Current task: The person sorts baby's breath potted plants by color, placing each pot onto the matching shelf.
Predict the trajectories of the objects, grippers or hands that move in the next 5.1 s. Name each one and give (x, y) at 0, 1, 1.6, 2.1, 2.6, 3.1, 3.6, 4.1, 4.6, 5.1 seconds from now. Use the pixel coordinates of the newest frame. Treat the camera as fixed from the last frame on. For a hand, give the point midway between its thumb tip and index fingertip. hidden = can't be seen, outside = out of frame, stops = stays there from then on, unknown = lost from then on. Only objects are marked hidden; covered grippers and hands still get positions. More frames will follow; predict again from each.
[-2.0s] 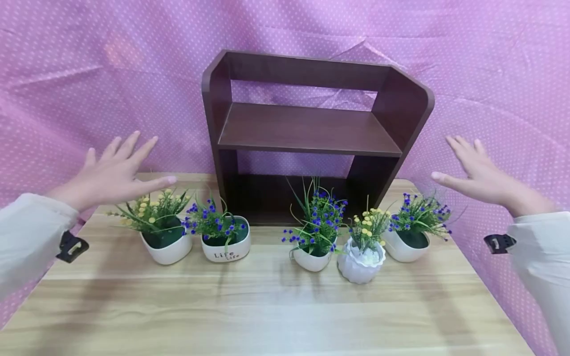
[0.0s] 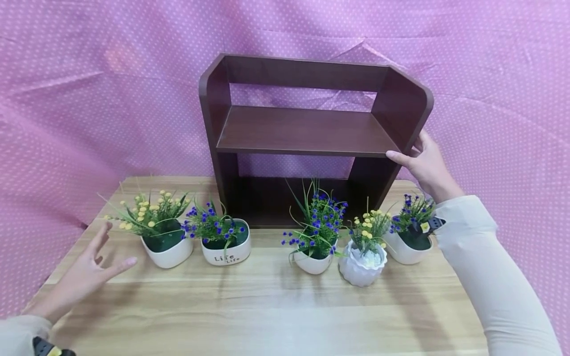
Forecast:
yellow baby's breath in smooth white pot: (164, 238) (164, 238) (163, 238) (165, 238) (161, 240) (152, 240) (144, 237) (143, 228) (155, 223) (183, 206)
left hand: (116, 238) (150, 238) (155, 237) (156, 239) (152, 241) (146, 241) (141, 237) (140, 231) (153, 228) (181, 210)

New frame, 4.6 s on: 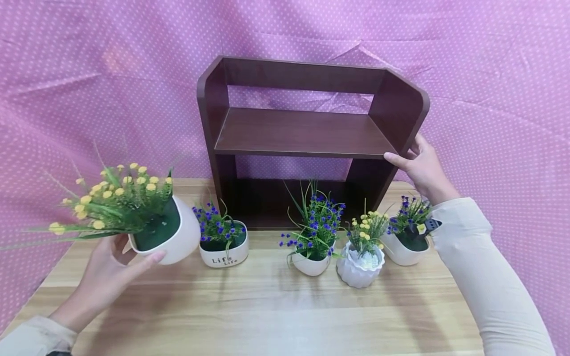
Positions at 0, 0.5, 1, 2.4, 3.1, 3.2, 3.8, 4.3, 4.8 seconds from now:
yellow baby's breath in smooth white pot: (152, 223) (181, 206) (234, 181) (268, 111) (264, 102) stops
left hand: (150, 229) (179, 211) (227, 189) (261, 114) (248, 112) (247, 113) (247, 115) (248, 119) (239, 128)

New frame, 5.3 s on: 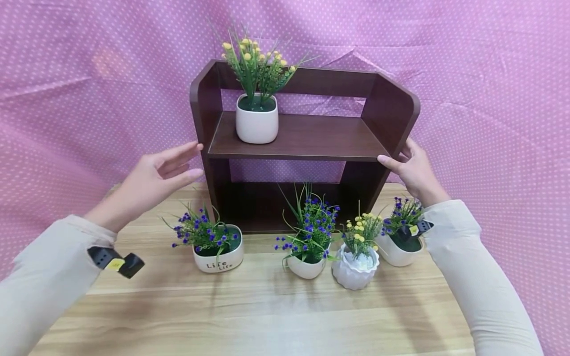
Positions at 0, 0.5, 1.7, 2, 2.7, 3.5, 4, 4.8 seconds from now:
left hand: (196, 157) (160, 192) (147, 236) (164, 243) (192, 245) (199, 247) (199, 247) (207, 248)

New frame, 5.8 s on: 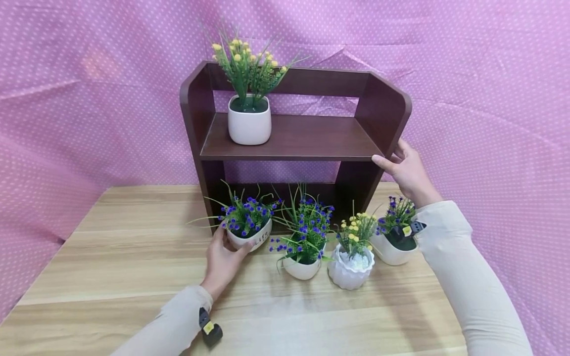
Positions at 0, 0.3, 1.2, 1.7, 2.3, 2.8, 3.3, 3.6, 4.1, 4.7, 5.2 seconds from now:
blue baby's breath in oval 'Life' pot: (248, 224) (246, 214) (244, 208) (243, 210) (243, 210) (244, 210) (246, 205) (245, 201) stops
left hand: (238, 230) (236, 221) (239, 217) (240, 234) (248, 244) (244, 238) (246, 232) (250, 227) (251, 222) stops

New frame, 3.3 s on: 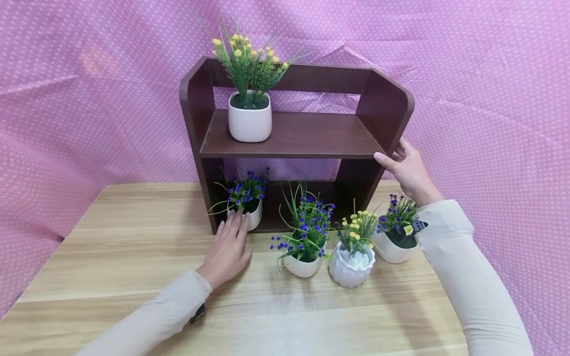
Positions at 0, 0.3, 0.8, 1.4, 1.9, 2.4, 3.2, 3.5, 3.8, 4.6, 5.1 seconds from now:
left hand: (246, 229) (250, 224) (251, 219) (251, 218) (251, 218) (245, 229) (186, 142) (190, 127) (204, 127) (205, 131) (206, 132)

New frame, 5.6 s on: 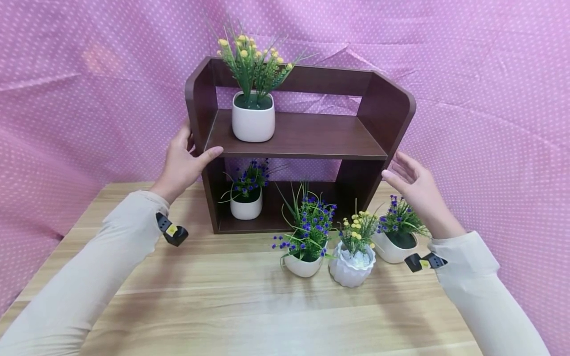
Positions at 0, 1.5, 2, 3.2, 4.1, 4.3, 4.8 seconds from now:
yellow baby's breath in ribbed white pot: (354, 255) (354, 255) (353, 256) (357, 258) (376, 216) (375, 200) (370, 156)
right hand: (386, 161) (364, 253) (357, 255) (362, 258) (377, 221) (377, 205) (373, 161)

